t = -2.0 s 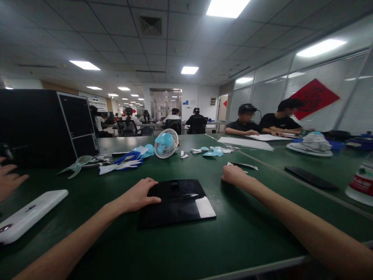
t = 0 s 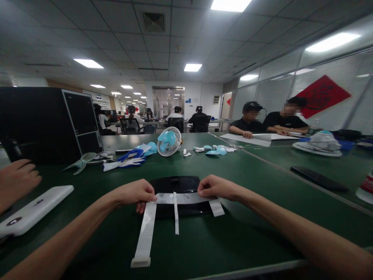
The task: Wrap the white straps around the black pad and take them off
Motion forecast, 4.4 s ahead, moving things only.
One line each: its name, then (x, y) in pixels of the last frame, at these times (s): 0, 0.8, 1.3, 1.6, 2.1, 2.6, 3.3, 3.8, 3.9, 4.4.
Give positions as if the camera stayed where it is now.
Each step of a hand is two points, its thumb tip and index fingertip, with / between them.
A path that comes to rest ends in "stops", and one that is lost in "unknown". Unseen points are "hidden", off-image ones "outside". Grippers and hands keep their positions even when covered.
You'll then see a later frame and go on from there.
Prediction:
left hand: (159, 199)/(152, 204) (161, 202)/(172, 200) (161, 203)/(177, 204) (162, 203)/(175, 206) (163, 203)/(176, 206) (164, 203)/(176, 204) (156, 203)/(159, 206) (154, 204)/(156, 206) (152, 203)/(153, 203) (137, 184)/(137, 184)
right hand: (201, 195)/(200, 197) (199, 198)/(199, 196) (184, 213)/(175, 208) (184, 221)/(175, 215) (184, 224)/(174, 216) (188, 212)/(177, 208) (208, 202)/(203, 205) (210, 201)/(208, 204) (208, 196)/(206, 197) (182, 188)/(174, 179)

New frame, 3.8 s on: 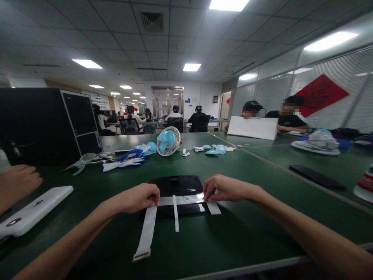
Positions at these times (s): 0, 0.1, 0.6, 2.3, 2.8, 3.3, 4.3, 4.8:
glossy black pad: (176, 195) (176, 195) (176, 196) (288, 185) (293, 186) (293, 186) (293, 186) (287, 185)
silver strip with white straps: (175, 200) (176, 200) (175, 200) (274, 180) (275, 182) (274, 180) (230, 161) (227, 165)
left hand: (154, 203)/(156, 205) (151, 203)/(153, 203) (137, 184)/(136, 184) (137, 189)/(137, 186) stops
right hand: (209, 200)/(207, 203) (207, 195)/(205, 196) (181, 187)/(174, 179) (291, 175)/(293, 178) (303, 188)/(319, 201) (311, 195)/(310, 194) (236, 168)/(234, 166) (290, 173)/(292, 173)

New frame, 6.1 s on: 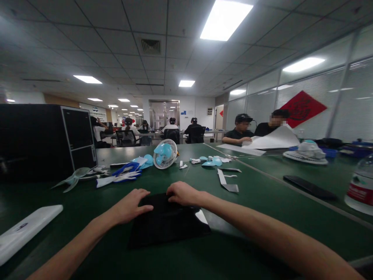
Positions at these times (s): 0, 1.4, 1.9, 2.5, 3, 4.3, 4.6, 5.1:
silver strip with white straps: (222, 177) (191, 161) (169, 186) (167, 215) stops
left hand: (152, 206)/(151, 194) (146, 181)/(148, 176) (151, 182)/(149, 194) (152, 218)/(143, 225) (151, 221)/(150, 219) (154, 221)/(165, 222) (155, 221)/(166, 220) (154, 222)/(160, 222)
right hand: (168, 197)/(166, 190) (217, 164)/(216, 167) (196, 185)/(197, 189) (195, 209)/(194, 211) (195, 212)/(195, 210) (173, 248)/(162, 234) (172, 243)/(161, 227) (189, 220)/(186, 226)

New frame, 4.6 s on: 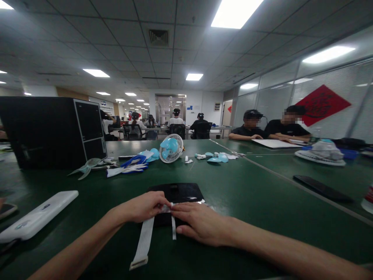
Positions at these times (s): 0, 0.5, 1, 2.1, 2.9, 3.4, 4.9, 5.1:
glossy black pad: (175, 200) (175, 200) (175, 200) (176, 205) (286, 192) (287, 199) stops
silver strip with white straps: (171, 208) (172, 207) (173, 207) (173, 207) (273, 187) (274, 191) (257, 151) (243, 159)
left hand: (162, 210)/(173, 210) (161, 210)/(167, 211) (156, 211)/(158, 211) (136, 193)/(136, 190) (137, 195)/(137, 191) stops
right hand: (178, 230)/(168, 215) (194, 211)/(191, 216) (206, 209)/(203, 210) (176, 191)/(174, 187) (285, 181)/(288, 186) (302, 189)/(315, 199) (273, 163)/(274, 160) (252, 167)/(251, 167)

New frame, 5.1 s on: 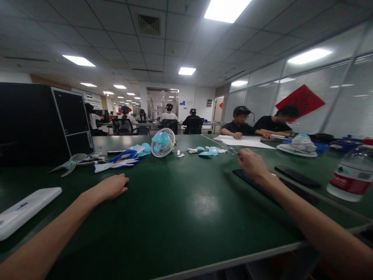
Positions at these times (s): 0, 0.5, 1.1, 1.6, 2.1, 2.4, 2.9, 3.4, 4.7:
glossy black pad: (269, 187) (269, 187) (268, 185) (235, 178) (172, 203) (169, 202) (167, 198) stops
silver strip with white straps: (232, 151) (221, 168) (221, 168) (221, 168) (221, 168) (221, 168) (222, 167) hidden (168, 190)
left hand: (126, 190)/(127, 186) (126, 190)/(128, 186) (132, 163)/(131, 170) (136, 164)/(133, 172) (149, 188)/(149, 177) (150, 196)/(150, 181) (149, 198)/(150, 182) (149, 196)/(149, 181) (149, 196)/(144, 200)
right hand: (240, 159)/(239, 158) (253, 170)/(255, 171) (274, 177)/(277, 177) (237, 163)/(236, 161) (171, 187)/(170, 184) (175, 180)/(174, 175) (220, 172)/(225, 171) unknown

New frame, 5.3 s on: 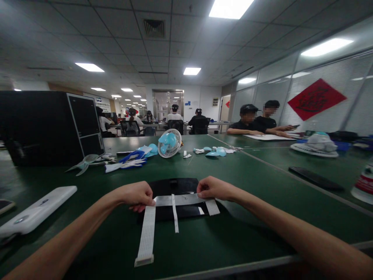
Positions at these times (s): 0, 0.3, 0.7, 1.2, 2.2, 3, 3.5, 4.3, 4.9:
glossy black pad: (175, 198) (175, 198) (175, 198) (175, 198) (175, 198) (175, 198) (175, 198) (175, 201) (204, 181)
silver strip with white straps: (174, 200) (174, 201) (174, 201) (173, 201) (172, 201) (174, 201) (175, 201) (174, 201) (201, 177)
left hand: (156, 204)/(148, 208) (155, 205)/(148, 207) (160, 204)/(175, 202) (160, 205)/(175, 207) (160, 205)/(172, 207) (154, 204)/(157, 206) (153, 205)/(155, 207) (132, 187)/(132, 185) (133, 188)/(134, 186)
right hand: (201, 195)/(199, 196) (200, 195)/(198, 196) (199, 197)/(198, 196) (184, 224)/(174, 214) (180, 220)/(173, 218) (201, 203)/(196, 207) (205, 202)/(202, 205) (176, 188)/(172, 181) (204, 167)/(201, 165)

